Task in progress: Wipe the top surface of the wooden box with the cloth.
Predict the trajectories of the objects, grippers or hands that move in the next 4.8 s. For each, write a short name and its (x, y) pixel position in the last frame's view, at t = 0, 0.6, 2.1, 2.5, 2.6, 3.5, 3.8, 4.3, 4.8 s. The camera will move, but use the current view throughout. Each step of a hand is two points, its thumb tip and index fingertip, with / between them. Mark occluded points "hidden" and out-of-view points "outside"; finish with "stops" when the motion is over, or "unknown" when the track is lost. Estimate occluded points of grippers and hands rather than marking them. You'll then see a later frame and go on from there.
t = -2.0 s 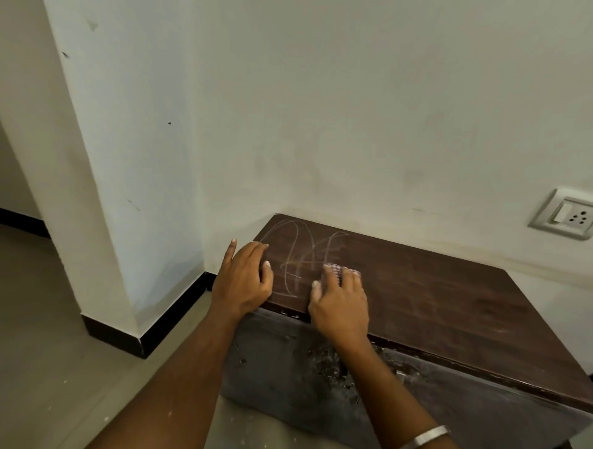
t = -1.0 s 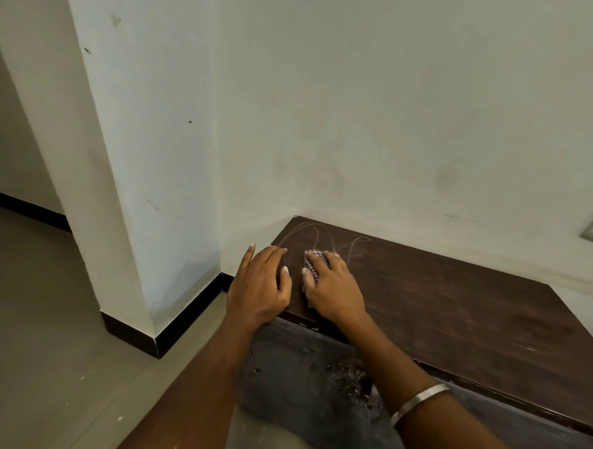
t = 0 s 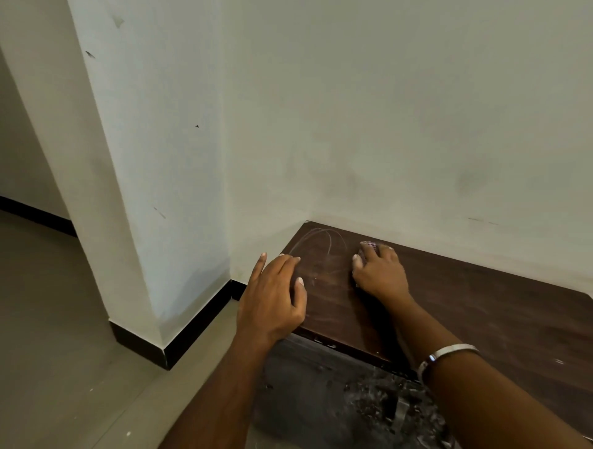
checkered cloth: (368, 249) (372, 240) (313, 225) (305, 223) (302, 224) (286, 250) (273, 274) (266, 279) (284, 293)
left hand: (301, 279)/(299, 261) (303, 280)/(301, 260) (303, 279)/(301, 255) (303, 278)/(299, 254) (302, 278)/(299, 254) (261, 254)/(262, 244) (249, 256)/(265, 262) (239, 257)/(255, 260) (267, 261)/(274, 260)
right hand: (357, 255)/(365, 242) (364, 244)/(371, 233) (306, 228)/(312, 215) (300, 225)/(304, 213) (297, 227)/(301, 214) (281, 255)/(281, 236) (268, 280)/(265, 256) (260, 283)/(261, 258) (274, 297)/(278, 271)

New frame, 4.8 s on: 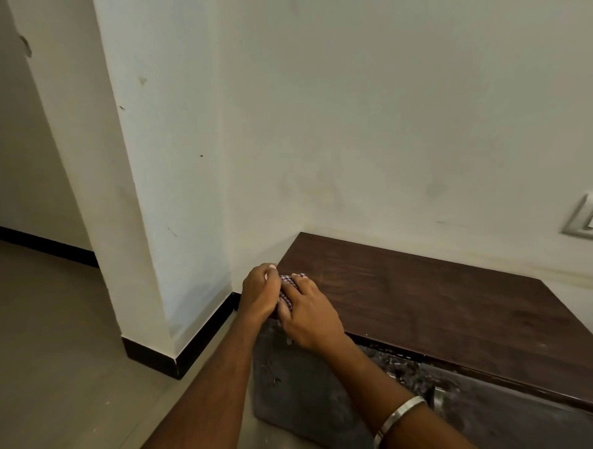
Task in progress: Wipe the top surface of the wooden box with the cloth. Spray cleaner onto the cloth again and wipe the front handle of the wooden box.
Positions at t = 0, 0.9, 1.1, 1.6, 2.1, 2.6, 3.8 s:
checkered cloth: (286, 292) (463, 323) (495, 332) (580, 365) outside outside hidden
left hand: (270, 267)/(275, 266) (369, 295)/(362, 274) (394, 302)/(387, 277) (460, 325)/(451, 295) (534, 366)/(522, 326) outside unknown
right hand: (278, 295)/(280, 274) (461, 323)/(460, 300) (494, 333)/(492, 309) (560, 366)/(567, 335) outside outside unknown

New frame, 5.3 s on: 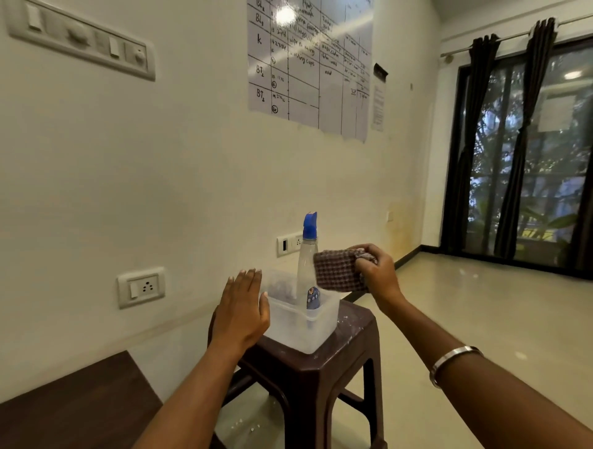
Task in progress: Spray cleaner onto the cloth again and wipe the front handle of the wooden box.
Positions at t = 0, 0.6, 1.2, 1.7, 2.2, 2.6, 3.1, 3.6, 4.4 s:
checkered cloth: (340, 270) (254, 260) (254, 279) (256, 266) (263, 249) (262, 249) (255, 251) (247, 236) (238, 227)
clear spray bottle with blue nozzle: (309, 268) (309, 268) (309, 268) (309, 268) (309, 268) (310, 270) (298, 273) (291, 278) (296, 275)
left hand: (263, 294)/(258, 270) (233, 292)/(226, 268) (222, 296)/(218, 272) (255, 267)/(251, 254) (256, 249)/(252, 245) (258, 250)/(252, 244) (239, 236)/(255, 239) (233, 224)/(251, 225) (223, 215)/(236, 216)
right hand: (357, 261)/(349, 253) (252, 264)/(258, 250) (254, 276)/(258, 268) (252, 247)/(245, 241) (307, 229)/(325, 211) (297, 244)/(304, 233) (277, 241)/(281, 244) (262, 243)/(268, 249) (271, 239)/(277, 248)

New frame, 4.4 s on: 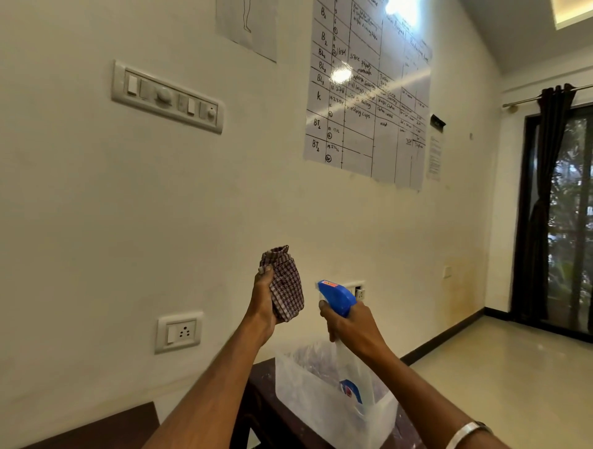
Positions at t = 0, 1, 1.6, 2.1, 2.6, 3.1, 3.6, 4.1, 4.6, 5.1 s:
checkered cloth: (284, 283) (277, 271) (282, 281) (289, 296) (284, 305) (260, 319) (177, 386) outside outside outside
clear spray bottle with blue nozzle: (347, 354) (343, 360) (348, 357) (364, 350) (365, 355) (370, 361) (370, 361) hidden hidden hidden
left hand: (269, 269)/(282, 269) (261, 255)/(274, 256) (267, 265)/(279, 265) (276, 277)/(287, 277) (272, 281)/(284, 285) (248, 293)/(262, 298) (156, 359)/(178, 358) outside outside outside
right hand: (319, 303)/(325, 314) (308, 312)/(313, 319) (321, 309)/(325, 317) (344, 319)/(355, 307) (351, 321)/(365, 299) (357, 327)/(378, 312) (169, 443)/(185, 368) outside outside outside

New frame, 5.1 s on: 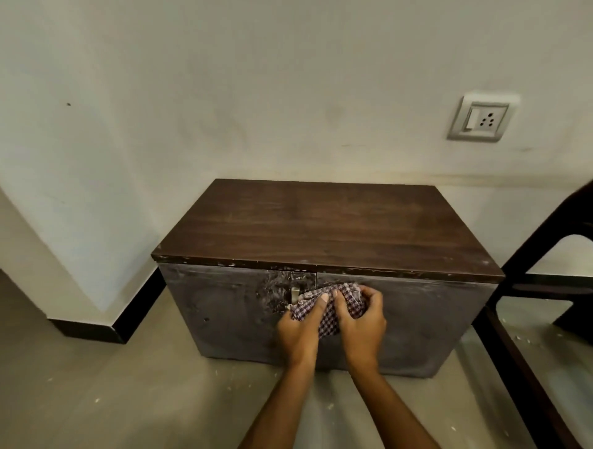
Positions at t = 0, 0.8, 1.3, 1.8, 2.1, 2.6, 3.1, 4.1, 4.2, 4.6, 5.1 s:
checkered cloth: (327, 306) (326, 333) (326, 330) (318, 342) (294, 323) (283, 312) (284, 318) (288, 329) (286, 328) (286, 328) (286, 288)
left hand: (325, 297)/(314, 304) (327, 321)/(311, 324) (327, 325)/(313, 323) (318, 332)/(305, 330) (291, 313)/(277, 308) (278, 294)/(267, 299) (280, 304)/(268, 309) (283, 324)/(274, 317) (281, 321)/(270, 315) (279, 325)/(267, 316) (282, 280)/(269, 265)
right hand: (338, 292)/(355, 285) (344, 320)/(350, 316) (343, 320)/(351, 315) (333, 329)/(342, 325) (309, 313)/(319, 305) (297, 291)/(308, 288) (297, 305)/(308, 297) (302, 315)/(312, 307) (299, 317)/(310, 309) (299, 317)/(308, 311) (298, 284)/(309, 270)

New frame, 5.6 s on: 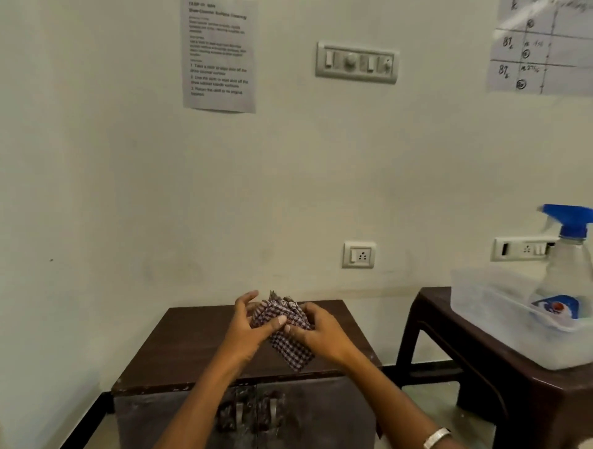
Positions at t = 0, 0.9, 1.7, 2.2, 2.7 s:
checkered cloth: (285, 331) (464, 244) (492, 276) (485, 290) (482, 304)
left hand: (285, 318)/(263, 292) (449, 247)/(435, 242) (469, 278)/(477, 274) unknown
right hand: (285, 325)/(291, 314) (473, 232)/(478, 240) (495, 281)/(523, 277) (488, 288)/(492, 293) (485, 282)/(488, 285)

